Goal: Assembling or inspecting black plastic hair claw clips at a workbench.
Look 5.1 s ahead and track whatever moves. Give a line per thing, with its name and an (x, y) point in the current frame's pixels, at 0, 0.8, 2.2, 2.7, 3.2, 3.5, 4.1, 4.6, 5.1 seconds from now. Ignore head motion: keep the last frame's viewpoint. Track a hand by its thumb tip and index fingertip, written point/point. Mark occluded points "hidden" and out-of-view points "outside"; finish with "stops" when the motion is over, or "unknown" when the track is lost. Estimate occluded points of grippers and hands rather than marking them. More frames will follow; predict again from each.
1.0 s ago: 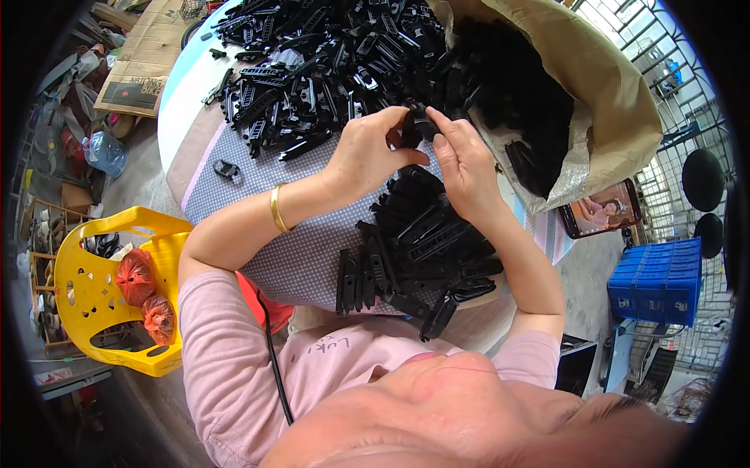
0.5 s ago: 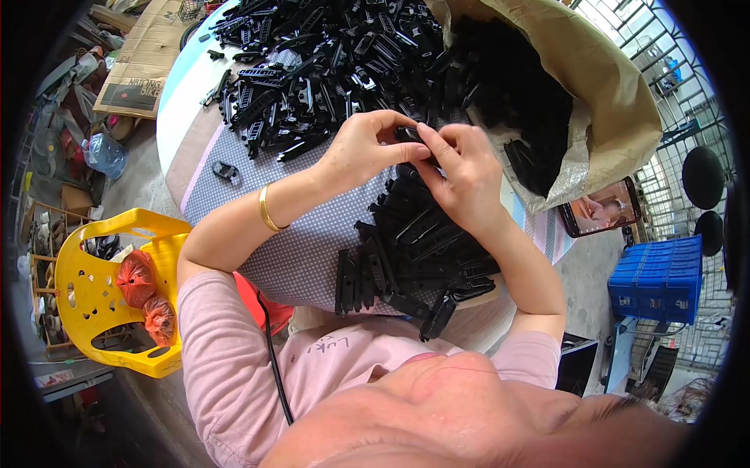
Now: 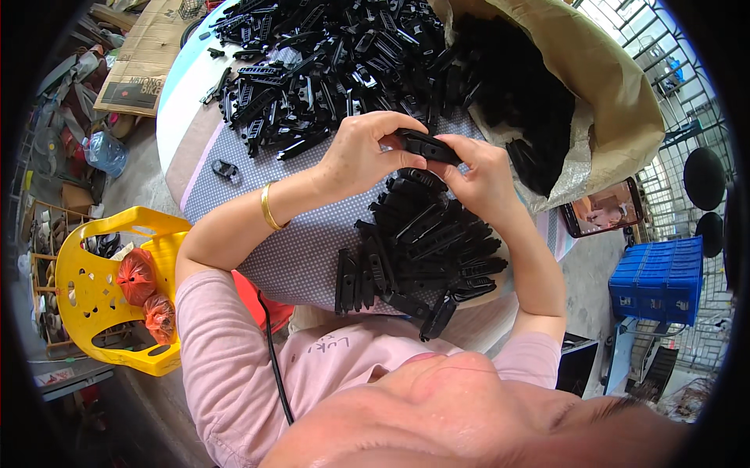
black plastic clip: (428, 146) (417, 216) stops
black plastic clip: hidden hidden (421, 159) (422, 164) (434, 175) (434, 175) (434, 175) (434, 175) hidden
black plastic clip: hidden hidden hidden hidden hidden (448, 146) (418, 150) (420, 144) (426, 148)
left hand: (417, 158)/(422, 132) (362, 137)/(383, 129) (409, 141)/(415, 145) (408, 177)/(422, 144) (411, 159)/(427, 138) (376, 120)/(388, 102) (409, 170)/(417, 146) (414, 149)/(420, 134) (417, 160)/(423, 135)
right hand: (432, 168)/(437, 140) (446, 216)/(435, 194) (425, 171)/(420, 145) (424, 183)/(426, 147) (456, 146)/(444, 124) (454, 150)/(451, 133) (432, 160)/(424, 128) (430, 161)/(427, 128) (426, 173)/(432, 143)

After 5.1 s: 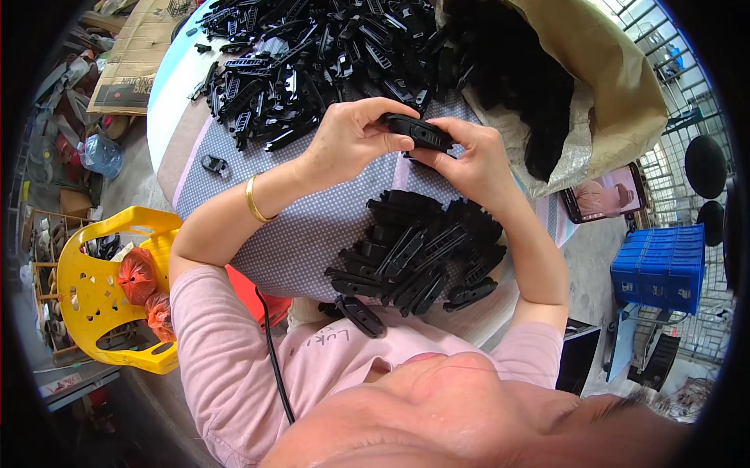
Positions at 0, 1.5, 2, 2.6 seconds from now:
bunch of assembled black clips: (416, 257) (425, 306) hidden hidden
left hand: (407, 145)/(414, 119) (386, 340)/(420, 331) (392, 143)/(385, 126) (197, 86)/(197, 84)
right hand: (418, 158)/(424, 127) (450, 315)/(448, 298) (469, 381)/(434, 367) (389, 276)/(378, 256)

